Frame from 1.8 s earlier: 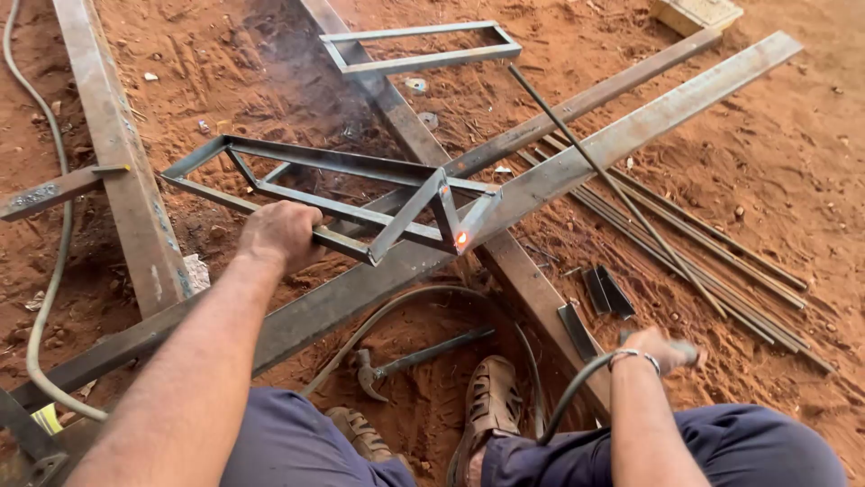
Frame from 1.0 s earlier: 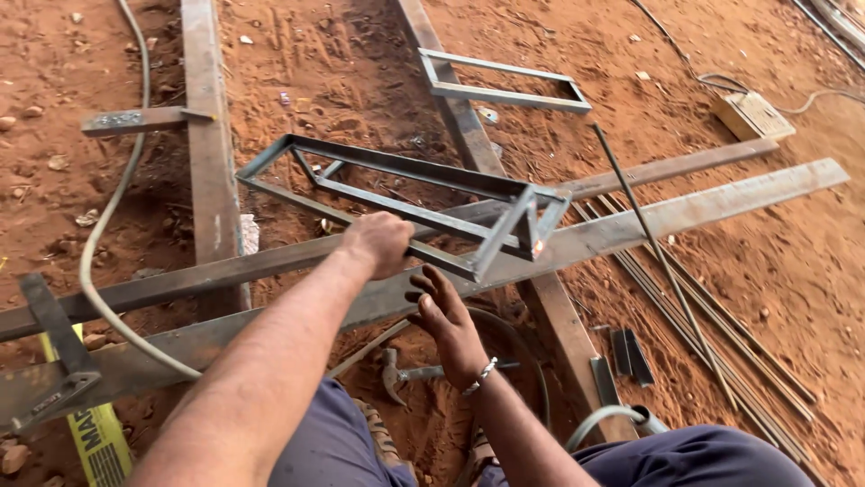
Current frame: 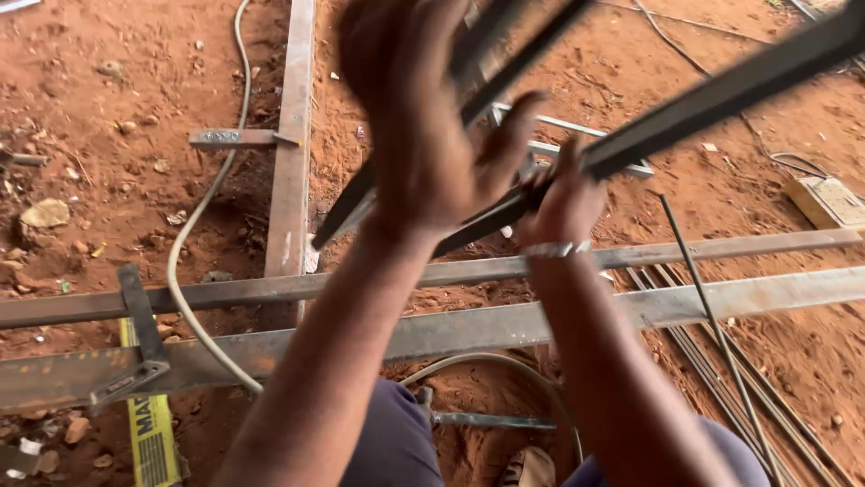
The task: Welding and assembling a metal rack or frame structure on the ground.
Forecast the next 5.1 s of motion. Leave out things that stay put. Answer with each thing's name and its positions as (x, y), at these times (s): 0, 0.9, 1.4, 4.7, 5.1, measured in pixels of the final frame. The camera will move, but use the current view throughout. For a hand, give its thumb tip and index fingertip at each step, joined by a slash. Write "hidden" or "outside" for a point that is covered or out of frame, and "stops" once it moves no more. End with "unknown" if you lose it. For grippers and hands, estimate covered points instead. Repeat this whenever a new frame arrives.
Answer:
welded angle-iron rack frame: (541, 122) (461, 218) (481, 255) (501, 245) (501, 245)
welding electrode holder with cable: hidden hidden hidden outside (681, 427)
left hand: (528, 100)/(480, 51) (463, 153)/(465, 171) (477, 180)/(486, 207) unknown
right hand: (580, 134)/(569, 163) (579, 414)/(587, 404) (555, 449)/(558, 411) outside (732, 398)/(729, 396)

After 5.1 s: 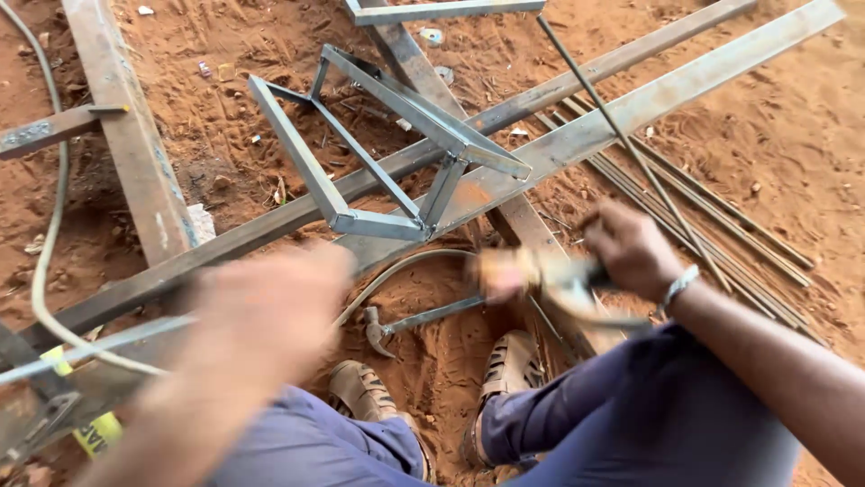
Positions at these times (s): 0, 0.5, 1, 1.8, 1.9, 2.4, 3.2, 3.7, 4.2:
welding electrode holder with cable: (554, 273) (572, 233) (531, 212) (525, 210) (526, 210) (525, 212) (529, 209) (532, 211) (540, 213)
light grey welding electrode: (95, 348) (174, 308) (176, 285) (181, 296) (182, 296) (181, 298) (185, 296) (197, 289) (204, 287)
left hand: (333, 314)/(333, 309) (399, 351)/(395, 350) (401, 359)/(398, 357) (394, 366)/(387, 361) (395, 367)/(389, 361) (388, 368)/(383, 366) (393, 371)/(389, 366) (402, 362)/(399, 358) (403, 365)/(399, 361)
right hand: (592, 234)/(592, 234) (574, 296)/(583, 218) (516, 252)/(541, 192) (514, 249)/(537, 189) (515, 249)/(538, 188) (514, 247)/(536, 191) (515, 248)/(540, 189) (510, 240)/(545, 192) (518, 243)/(548, 194)

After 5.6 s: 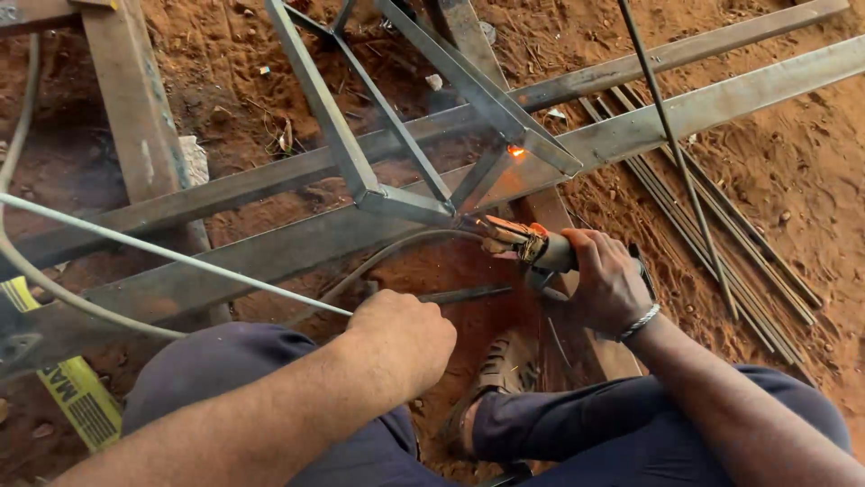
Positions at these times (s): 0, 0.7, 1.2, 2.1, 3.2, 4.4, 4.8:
welding electrode holder with cable: (547, 250) (796, 200) (727, 231) (627, 268) (559, 278) (532, 281) (708, 245)
light grey welding electrode: hidden outside (435, 398) (188, 149) (55, 214) (301, 101) (523, 167)
left hand: (419, 362)/(414, 359) outside (450, 317)/(478, 303) (104, 118)/(109, 118) (151, 213)/(94, 134) (260, 72)/(216, 121) (299, 132)/(235, 38)
right hand: (542, 290)/(564, 230) (826, 213)/(784, 187) (686, 280)/(719, 229) (648, 350)/(602, 249) (574, 354)/(543, 284) (506, 347)/(535, 252) (643, 301)/(650, 256)

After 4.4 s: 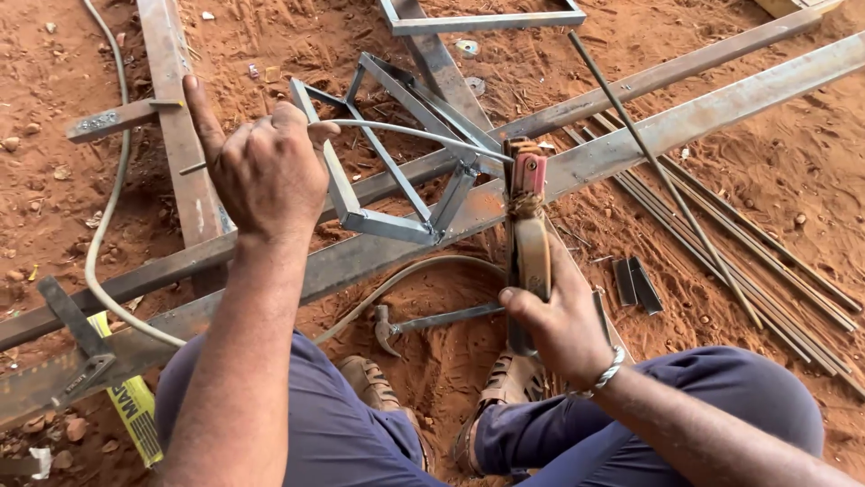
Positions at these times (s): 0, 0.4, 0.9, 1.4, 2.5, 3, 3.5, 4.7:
welding electrode holder with cable: (527, 246) (678, 206) (805, 376) (737, 374) (715, 360) (718, 359) (710, 355) (706, 340)
light grey welding electrode: (345, 123) (516, 163) (620, 236) (550, 303) (536, 290) (536, 291) (531, 290) (538, 291)
left hand: (319, 109)/(290, 147) (341, 129)/(305, 83) (318, 149)/(303, 150) (314, 130)/(301, 133) (325, 133)/(310, 139) (329, 141)/(311, 144) (325, 140)/(308, 146) (323, 152)/(306, 159)
right hand: (507, 296)/(531, 228) (627, 259)/(636, 226) (730, 409)/(760, 353) (705, 403)/(726, 349) (685, 389)/(705, 332) (683, 389)/(704, 332) (678, 385)/(695, 327) (681, 378)/(689, 317)

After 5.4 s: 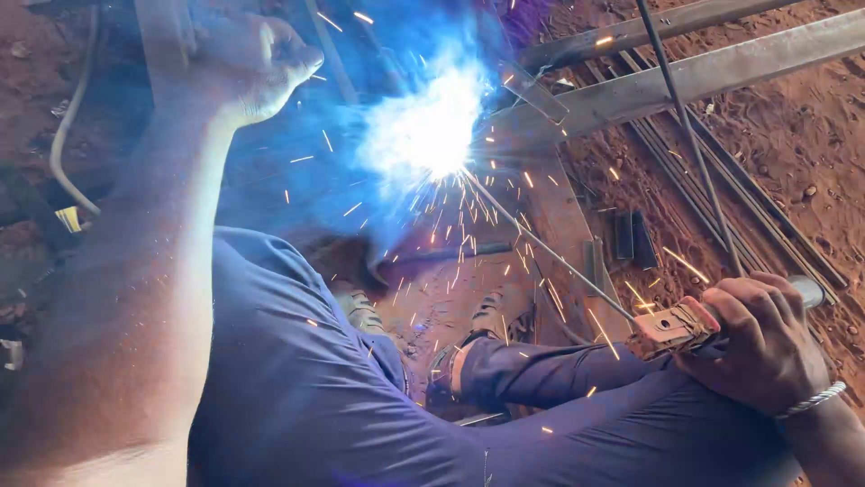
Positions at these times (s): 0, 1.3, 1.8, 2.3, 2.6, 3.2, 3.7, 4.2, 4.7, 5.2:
welded angle-iron rack frame: (416, 70) (416, 70) (416, 70) (426, 116) (392, 66) (348, 38) outside (233, 15) (262, 26) (285, 50)
left hand: (316, 59)/(298, 64) (262, 62)/(248, 67) (263, 102)/(250, 111) (339, 54)/(329, 71) (350, 42)/(325, 56) (319, 47)/(320, 50) (339, 117)/(329, 125) (320, 180)/(308, 166) (325, 180)/(322, 164) (330, 190)/(309, 161)

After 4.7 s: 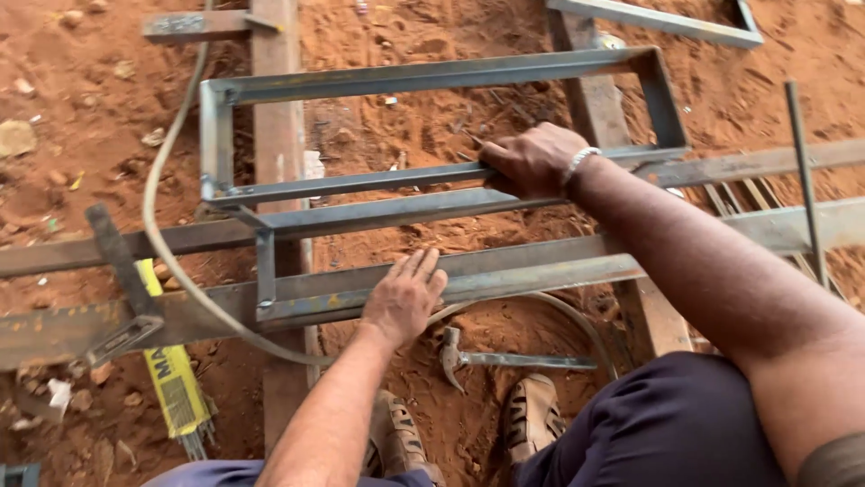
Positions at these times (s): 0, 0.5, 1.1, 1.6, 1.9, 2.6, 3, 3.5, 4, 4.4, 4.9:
welded angle-iron rack frame: (443, 187) (437, 188) (445, 189) (393, 168) stops
long thin steel rod: (815, 243) (815, 243) (806, 271) (761, 285) (570, 287) (417, 269) (412, 251) (419, 241) (451, 241) (441, 244) (419, 250)
left hand: (436, 291)/(434, 272) (437, 299)/(419, 265) (458, 312)/(443, 274) (498, 344)/(525, 326) (473, 311)/(497, 288) (388, 375)/(376, 290) (372, 338)/(375, 291) (382, 334)/(383, 296) (388, 343)/(392, 290) (369, 357)/(385, 301) (245, 305)/(219, 306)
right hand: (484, 182)/(488, 157) (669, 261)/(680, 255) (808, 311)/(825, 311) (778, 335)/(781, 327) (569, 291)/(540, 268) (422, 260)/(415, 257) (413, 263)/(403, 253) (422, 255)/(410, 238) (425, 249)/(420, 242) (418, 252)/(417, 244) (583, 203)/(572, 202)

